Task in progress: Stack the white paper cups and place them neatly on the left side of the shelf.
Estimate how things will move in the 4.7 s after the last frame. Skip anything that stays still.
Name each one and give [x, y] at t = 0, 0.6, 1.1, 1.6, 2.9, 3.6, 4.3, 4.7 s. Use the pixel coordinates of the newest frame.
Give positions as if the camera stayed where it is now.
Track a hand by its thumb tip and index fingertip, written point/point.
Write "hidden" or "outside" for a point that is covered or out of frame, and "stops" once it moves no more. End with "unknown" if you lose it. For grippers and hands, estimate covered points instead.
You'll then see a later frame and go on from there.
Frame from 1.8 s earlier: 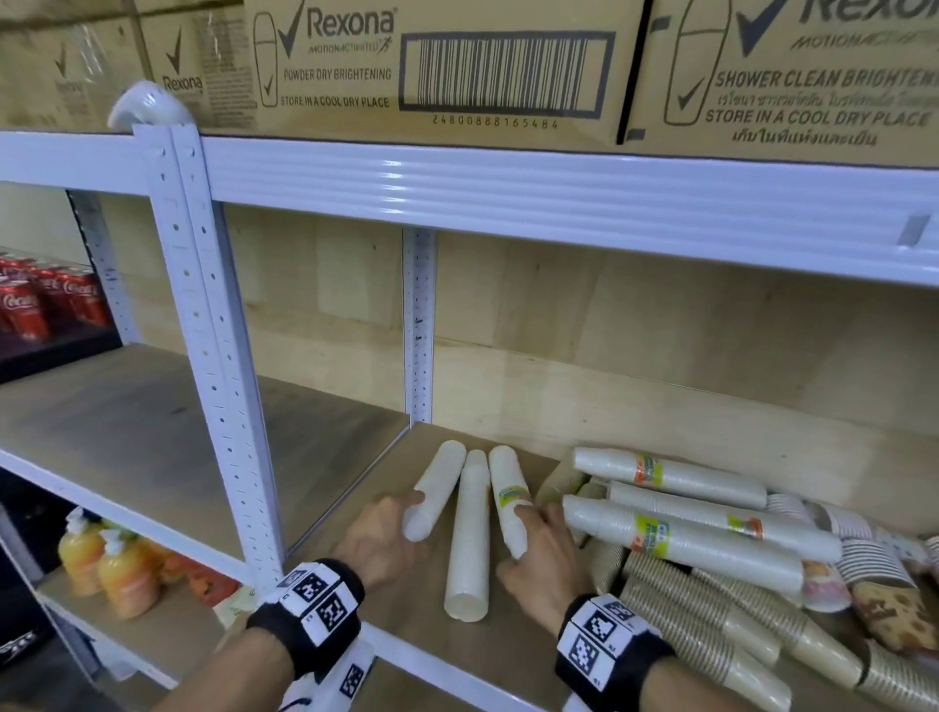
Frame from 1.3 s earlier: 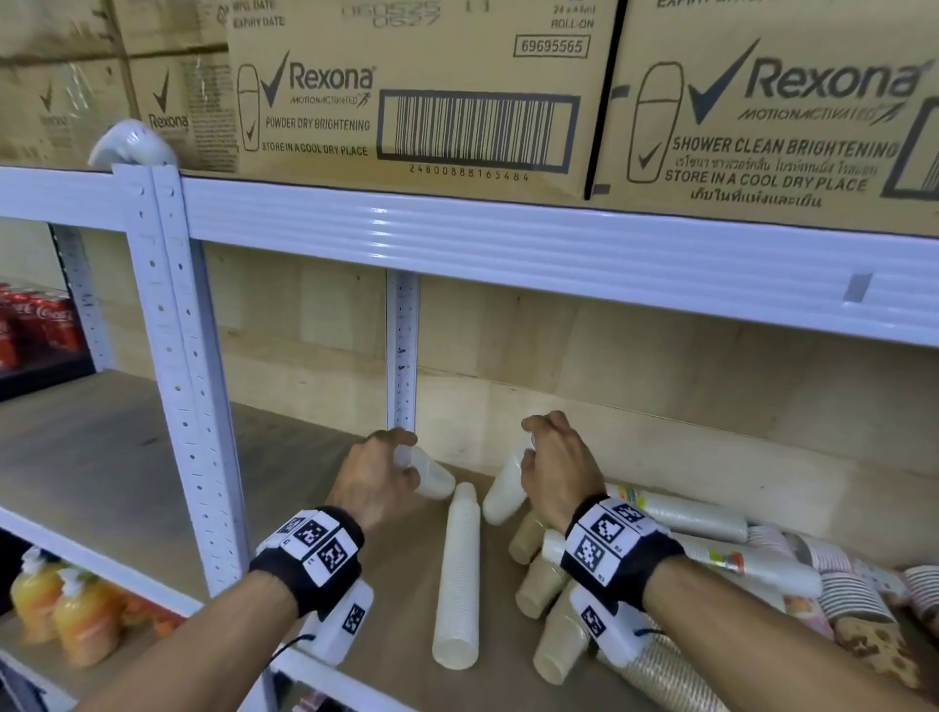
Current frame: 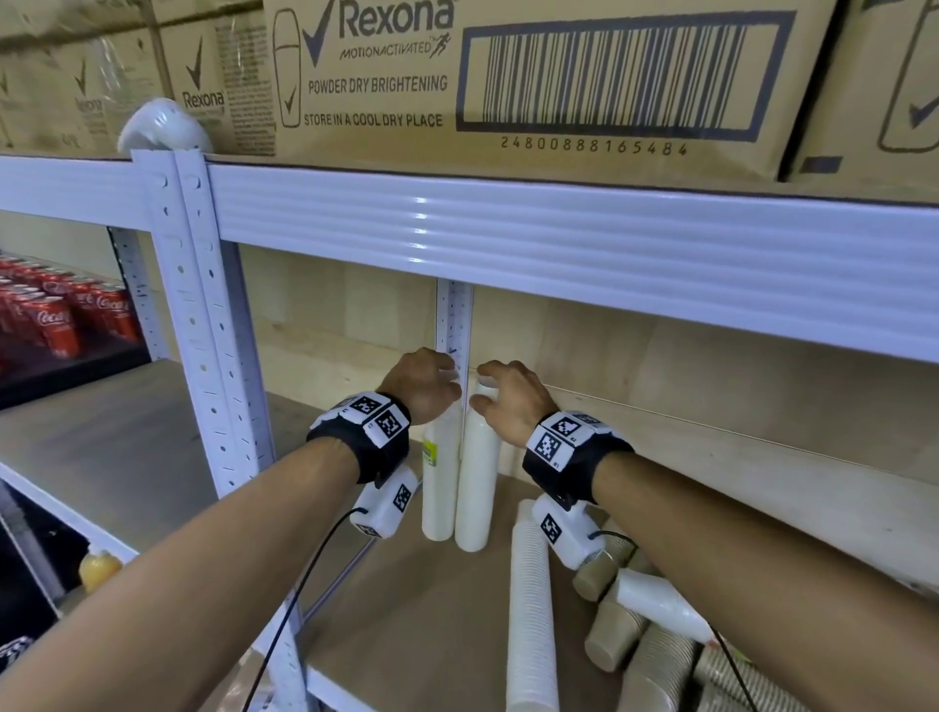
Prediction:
tall white paper cup stack: [440, 462] [445, 459] [446, 456] [445, 455] [471, 524] stops
tall white paper cup stack: [478, 470] [486, 457] [484, 455] [481, 454] [585, 581] stops
tall white paper cup stack: [531, 609] [531, 609] [531, 609] [531, 609] [535, 619] [533, 601] [522, 491] [505, 524]
tall white paper cup stack: [682, 614] [682, 614] [682, 614] [682, 614] [774, 660] [763, 648] [624, 560] [590, 589]
left hand: [454, 385]/[452, 389] [458, 380]/[462, 381] [461, 382]/[454, 384] [462, 382]/[456, 379] [563, 611]/[513, 546] [550, 608]/[521, 543] [524, 537]/[511, 478] [512, 571]/[498, 503]
right hand: [476, 395]/[478, 370] [479, 390]/[481, 377] [482, 394]/[486, 369] [484, 393]/[488, 362] [678, 639]/[663, 567] [679, 613]/[665, 550] [569, 478]/[597, 446] [540, 508]/[568, 477]

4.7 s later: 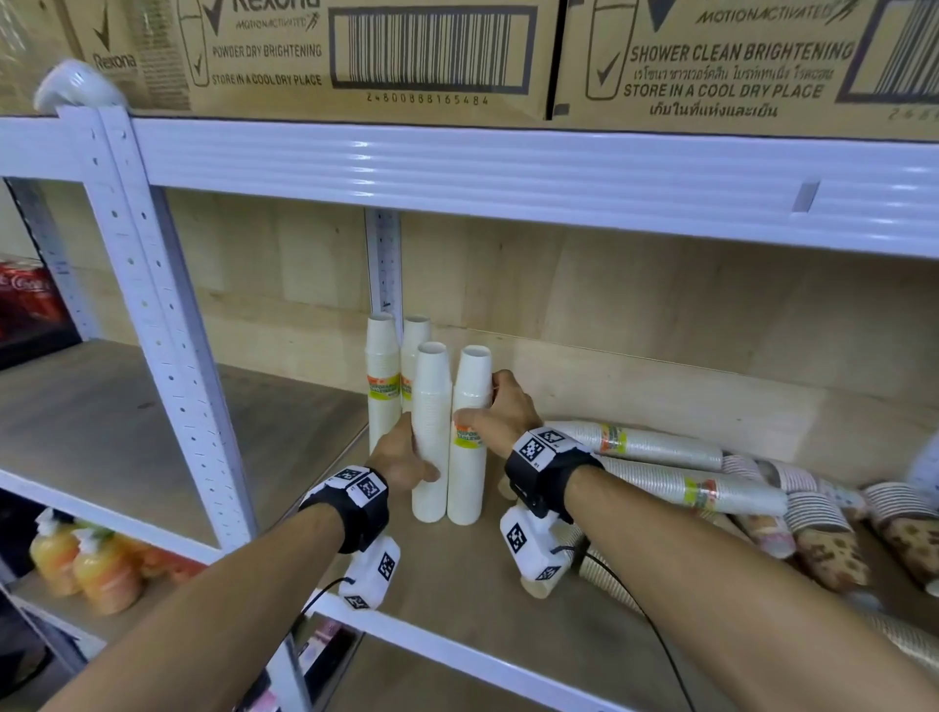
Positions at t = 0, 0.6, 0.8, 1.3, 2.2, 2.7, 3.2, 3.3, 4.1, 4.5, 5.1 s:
tall white paper cup stack: [430, 432] [428, 433] [429, 434] [431, 437] [430, 433] [433, 434] [424, 430] [413, 425] [366, 412] [375, 390] [375, 390]
tall white paper cup stack: [469, 435] [467, 437] [470, 439] [470, 439] [470, 437] [471, 436] [461, 432] [450, 428] [401, 412] [419, 401] [419, 401]
left hand: [440, 473]/[429, 423] [437, 378]/[432, 337] [438, 362]/[448, 339] [450, 362]/[453, 342] [452, 358]/[454, 349] [450, 363]/[460, 344] [433, 357]/[440, 336] [423, 352]/[430, 332] [372, 346]/[379, 323] [407, 307]/[412, 287] [570, 356]/[573, 336]
right hand: [457, 414]/[481, 390] [461, 366]/[466, 354] [466, 366]/[471, 350] [466, 365]/[475, 346] [467, 365]/[477, 349] [469, 364]/[478, 349] [454, 360]/[465, 349] [446, 355]/[458, 345] [395, 350]/[413, 335] [437, 336]/[457, 314] [626, 408]/[644, 386]

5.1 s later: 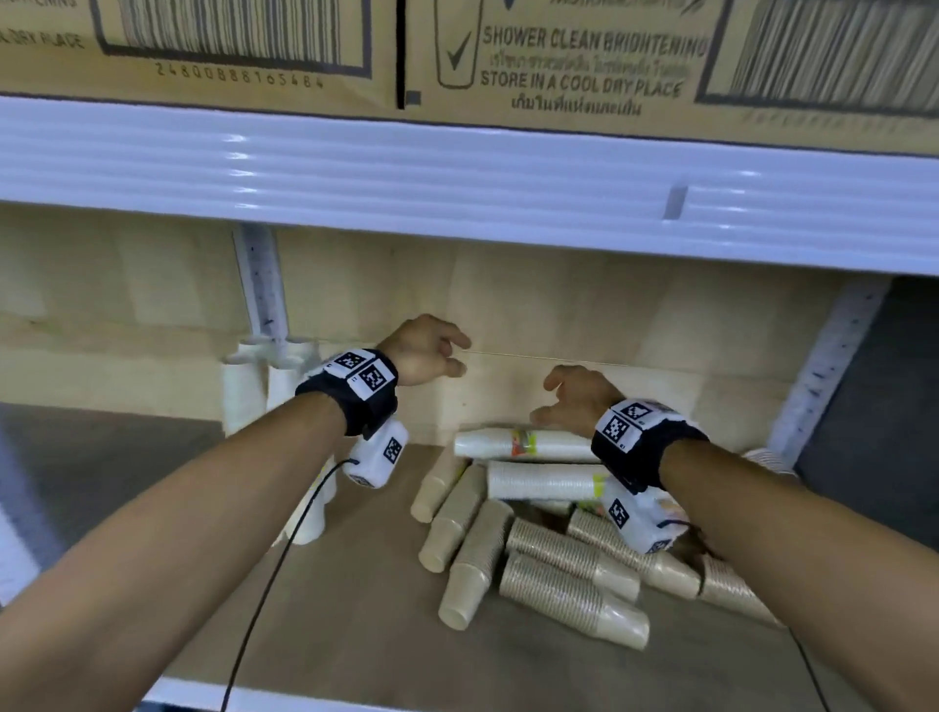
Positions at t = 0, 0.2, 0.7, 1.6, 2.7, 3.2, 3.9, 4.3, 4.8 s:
tall white paper cup stack: [528, 445] [528, 445] [552, 432] [562, 408] [255, 503] [179, 532] [191, 524] stops
tall white paper cup stack: [558, 483] [558, 483] [558, 483] [571, 471] [369, 477] [262, 518] [237, 521] [227, 529] [206, 540]
left hand: [468, 368]/[470, 346] [490, 408]/[493, 384] [487, 463]/[493, 431] [510, 400]/[514, 378] [277, 369]/[292, 346] [207, 424]/[224, 394] [222, 405]/[230, 379] stops
right hand: [529, 415]/[544, 389] [573, 453]/[587, 422] [610, 507]/[611, 458] [623, 491]/[617, 461] [364, 390]/[354, 350] [270, 435]/[262, 391] [254, 405]/[256, 381] [264, 398]/[256, 375] [254, 399]/[254, 381]

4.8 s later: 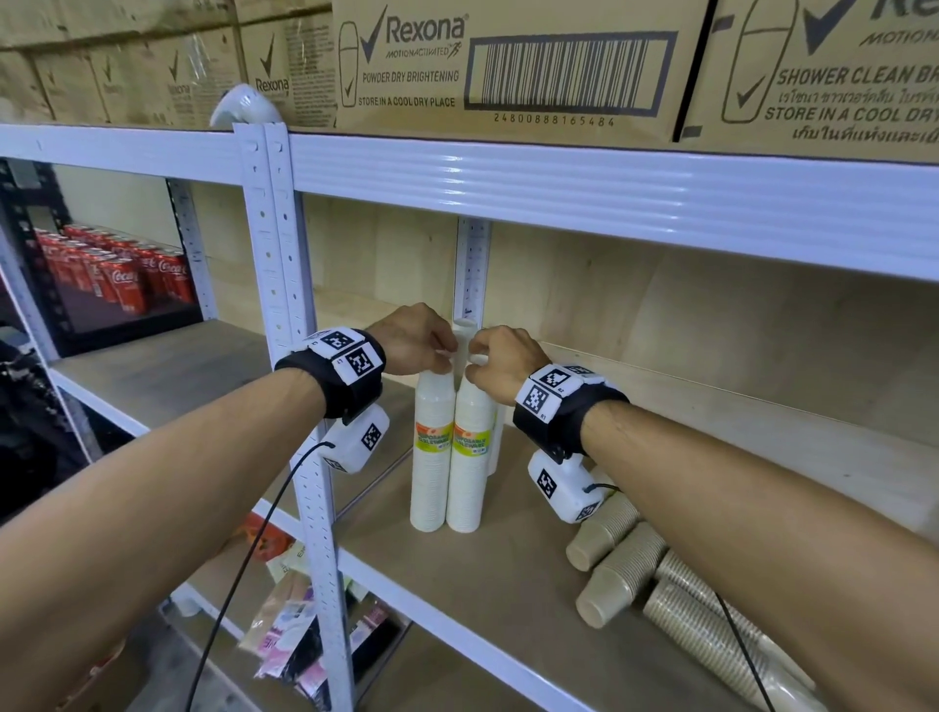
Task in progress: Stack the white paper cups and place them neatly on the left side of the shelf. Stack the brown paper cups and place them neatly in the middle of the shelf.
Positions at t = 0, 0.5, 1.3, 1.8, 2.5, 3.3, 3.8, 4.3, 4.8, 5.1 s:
tall white paper cup stack: [433, 442] [433, 443] [435, 422] stops
tall white paper cup stack: [471, 445] [472, 445] [479, 412] stops
brown paper cup stack: [603, 533] [603, 533] [603, 533] [603, 533] [612, 521] [611, 493] [559, 474] [536, 513] stops
brown paper cup stack: [725, 646] [725, 646] [725, 646] [725, 646] [717, 653] [734, 595] [643, 494] [581, 518] stops
left hand: [451, 361]/[455, 347] [456, 358]/[459, 342] [623, 428]/[623, 411] [600, 524]/[596, 502] [600, 558]/[590, 518] [611, 464]/[608, 448] [577, 430]/[579, 413] [548, 473]/[556, 453] [562, 463]/[556, 450] [561, 465]/[561, 445]
right hand: [470, 367]/[470, 354] [469, 367]/[475, 345] [658, 475]/[673, 444] [726, 650]/[743, 609] [725, 696]/[742, 648] [732, 567]/[751, 528] [645, 479]/[652, 432] [574, 504]/[581, 459] [580, 481]/[575, 457] [572, 476]/[584, 463]

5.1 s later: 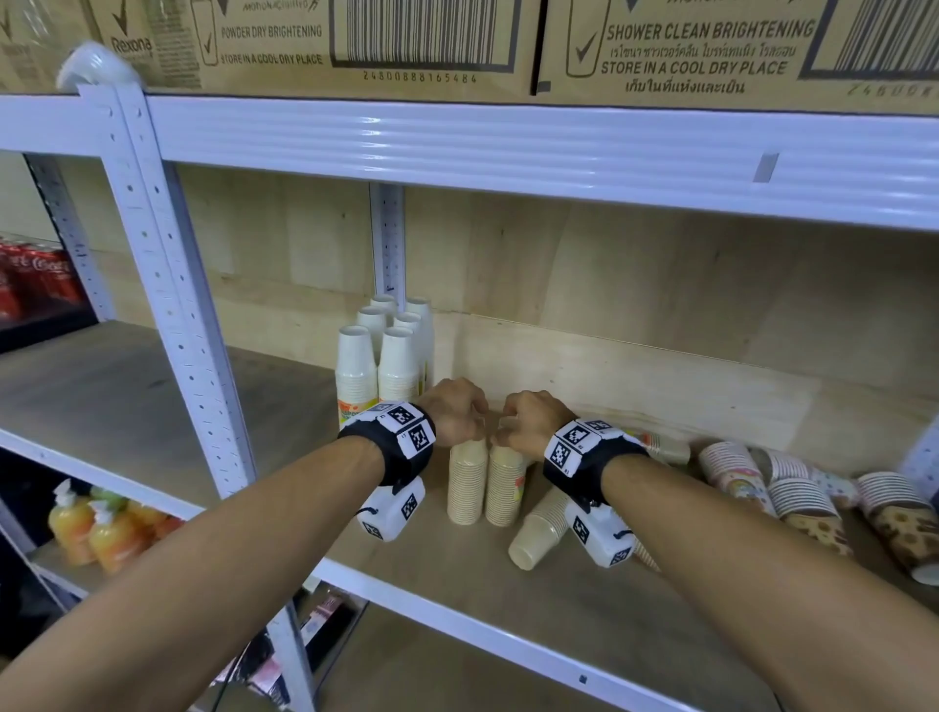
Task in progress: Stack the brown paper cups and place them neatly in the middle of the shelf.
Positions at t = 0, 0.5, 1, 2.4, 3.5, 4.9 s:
brown paper cup stack: [467, 477] [467, 474] [467, 473] [475, 439] [485, 392] [478, 371]
brown paper cup stack: [506, 479] [507, 475] [507, 473] [512, 441] [511, 387] [510, 371]
left hand: [484, 426]/[484, 407] [488, 425]/[484, 404] [486, 424]/[484, 415] [487, 397]/[496, 384] [480, 366]/[484, 356] [519, 462]/[507, 429]
right hand: [496, 434]/[507, 422] [501, 434]/[507, 418] [509, 430]/[509, 415] [505, 404]/[512, 387] [501, 377]/[508, 363] [541, 546]/[531, 493]

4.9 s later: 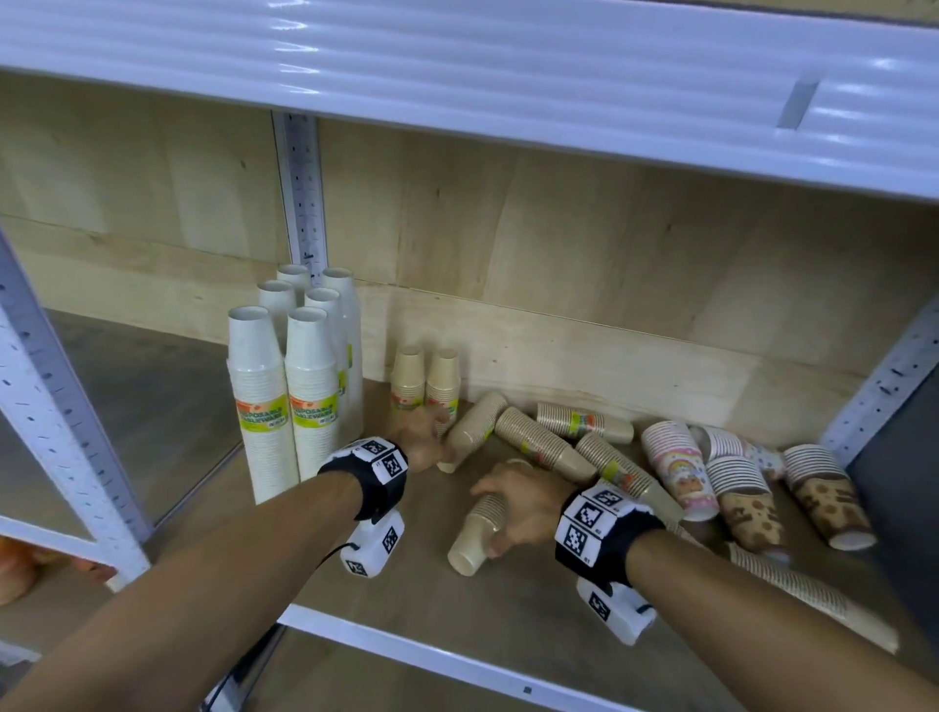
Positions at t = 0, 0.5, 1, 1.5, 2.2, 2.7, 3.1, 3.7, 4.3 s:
brown paper cup stack: [472, 430] [473, 424] [469, 425] [425, 437] [435, 465] [434, 460] [436, 460] [429, 455] [401, 425]
brown paper cup stack: [486, 521] [479, 518] [477, 495] [490, 452] [477, 465] [482, 463] [480, 465] [473, 457] [442, 427]
left hand: [459, 456]/[446, 417] [466, 468]/[455, 434] [452, 449]/[450, 430] [446, 392]/[444, 373] [463, 417]/[457, 388] [457, 412]/[456, 392] [460, 410]/[457, 392] [452, 412]/[451, 391] [415, 390]/[421, 374]
right hand: [483, 551]/[471, 489] [476, 562]/[454, 510] [473, 521]/[460, 480] [491, 445]/[495, 411] [473, 434]/[482, 394] [482, 412]/[486, 385] [478, 411]/[482, 391] [472, 414]/[466, 398] [447, 393]/[443, 374]

